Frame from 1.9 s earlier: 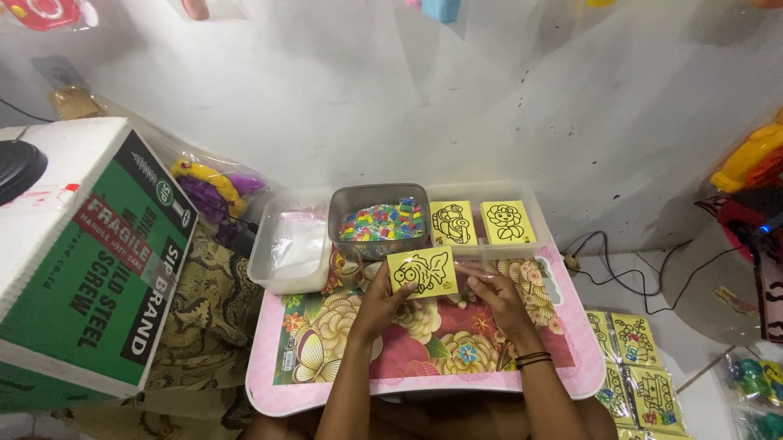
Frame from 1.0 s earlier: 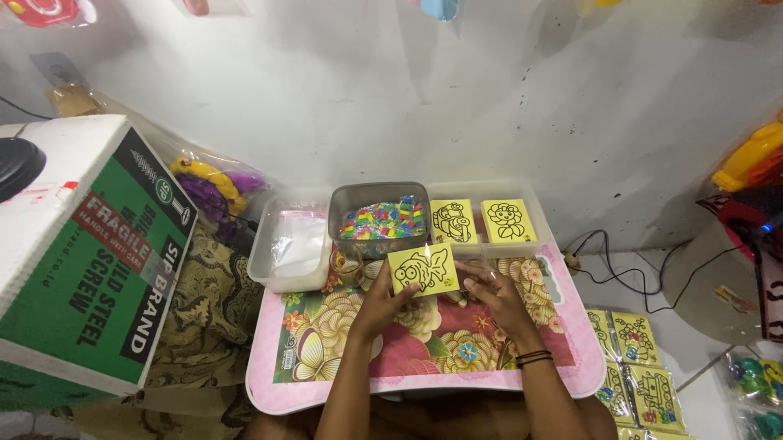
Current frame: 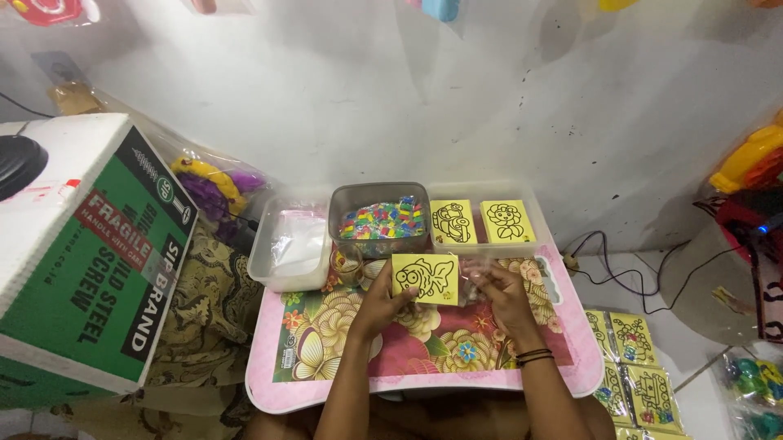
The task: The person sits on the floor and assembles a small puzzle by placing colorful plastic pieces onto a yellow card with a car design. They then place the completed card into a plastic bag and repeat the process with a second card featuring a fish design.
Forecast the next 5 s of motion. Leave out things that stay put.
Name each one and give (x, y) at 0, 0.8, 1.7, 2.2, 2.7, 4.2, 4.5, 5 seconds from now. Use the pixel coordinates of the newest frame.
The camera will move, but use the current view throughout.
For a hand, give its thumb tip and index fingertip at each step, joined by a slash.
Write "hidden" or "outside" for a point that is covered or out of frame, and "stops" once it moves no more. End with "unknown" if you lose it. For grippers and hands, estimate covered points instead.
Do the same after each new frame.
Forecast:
left hand: (413, 290)/(408, 259) (415, 292)/(408, 258) (415, 284)/(415, 266) (414, 287)/(418, 282) (411, 281)/(417, 278) (406, 279)/(413, 272) stops
right hand: (472, 277)/(465, 270) (463, 282)/(460, 276) (462, 280)/(462, 282) (461, 278)/(460, 280) (471, 282)/(472, 257) (496, 269)/(490, 274) stops

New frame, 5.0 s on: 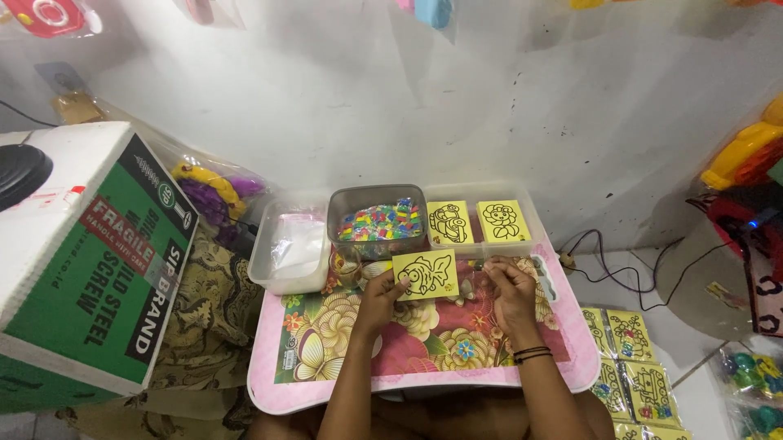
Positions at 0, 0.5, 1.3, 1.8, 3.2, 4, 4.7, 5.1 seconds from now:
yellow fish card in clear plastic sleeve: (426, 275) (425, 275) (425, 275) (426, 278) (425, 274) (410, 274) (420, 274) (418, 273)
small strip of colorful pieces: hidden hidden hidden hidden hidden hidden (395, 206) (499, 247)
right hand: (489, 266)/(486, 270) (485, 270)/(481, 273) (487, 271)/(507, 268) (484, 275)/(501, 266) (440, 205)/(442, 199) (350, 222)/(337, 223) (393, 213)/(391, 204) (492, 251)/(503, 247)

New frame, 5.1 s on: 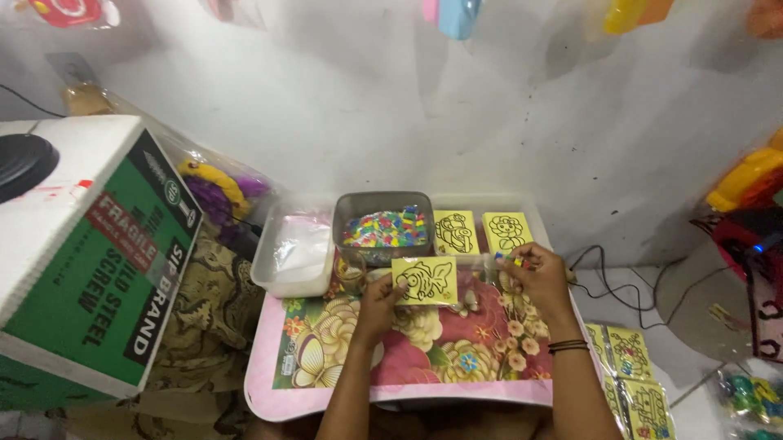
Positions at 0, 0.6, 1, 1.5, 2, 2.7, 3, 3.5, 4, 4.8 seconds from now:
yellow fish card in clear plastic sleeve: (426, 281) (429, 283) (431, 287) (438, 304) (435, 304) (436, 304) (439, 304) (436, 306) (434, 306) (442, 305)
small strip of colorful pieces: (508, 259) (458, 278) (446, 278) (438, 292) (434, 289) (427, 286) (428, 286) (426, 289) (425, 287) (432, 287)
left hand: (405, 283)/(410, 283) (406, 286)/(412, 279) (409, 288)/(415, 279) (421, 298)/(424, 303) (418, 298)/(424, 297) (419, 298)/(426, 294) (420, 297)/(427, 299) (418, 294)/(422, 306) (418, 291)/(421, 304) (421, 300)/(428, 300)
right hand: (501, 263)/(512, 259) (473, 279)/(477, 264) (455, 285)/(464, 252) (445, 292)/(454, 290) (451, 295)/(451, 292) (442, 295)/(452, 293) (444, 295)/(453, 293) (448, 296)/(451, 302) (446, 297)/(462, 306) (449, 294)/(450, 289)

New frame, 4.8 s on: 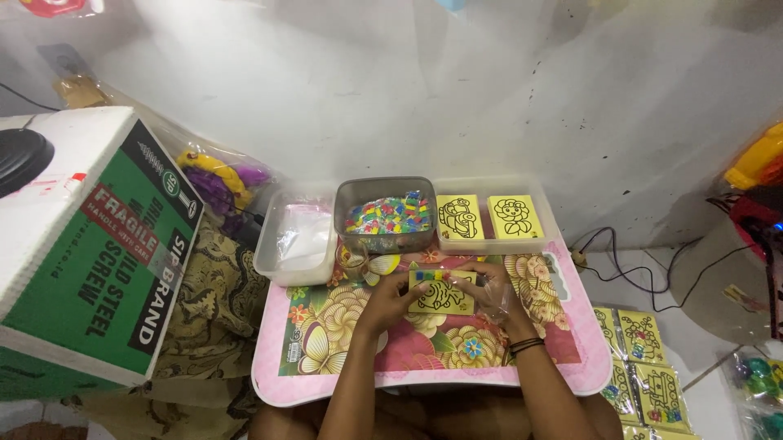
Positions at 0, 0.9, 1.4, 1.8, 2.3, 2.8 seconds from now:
yellow fish card in clear plastic sleeve: (442, 292) (442, 293) (440, 295) (432, 281) (430, 276) (429, 276)
small strip of colorful pieces: (432, 275) (428, 276) (426, 276) (416, 266) (412, 262) (412, 261)
left hand: (421, 288)/(428, 288) (423, 287)/(429, 283) (422, 287)/(427, 286) (413, 274)/(418, 276) (411, 274)/(414, 265) (411, 273)/(416, 269)
right hand: (448, 282)/(449, 277) (445, 284)/(454, 283) (449, 277)/(459, 286) (514, 249)/(494, 272) (494, 252)/(491, 271) (523, 250)/(526, 251)

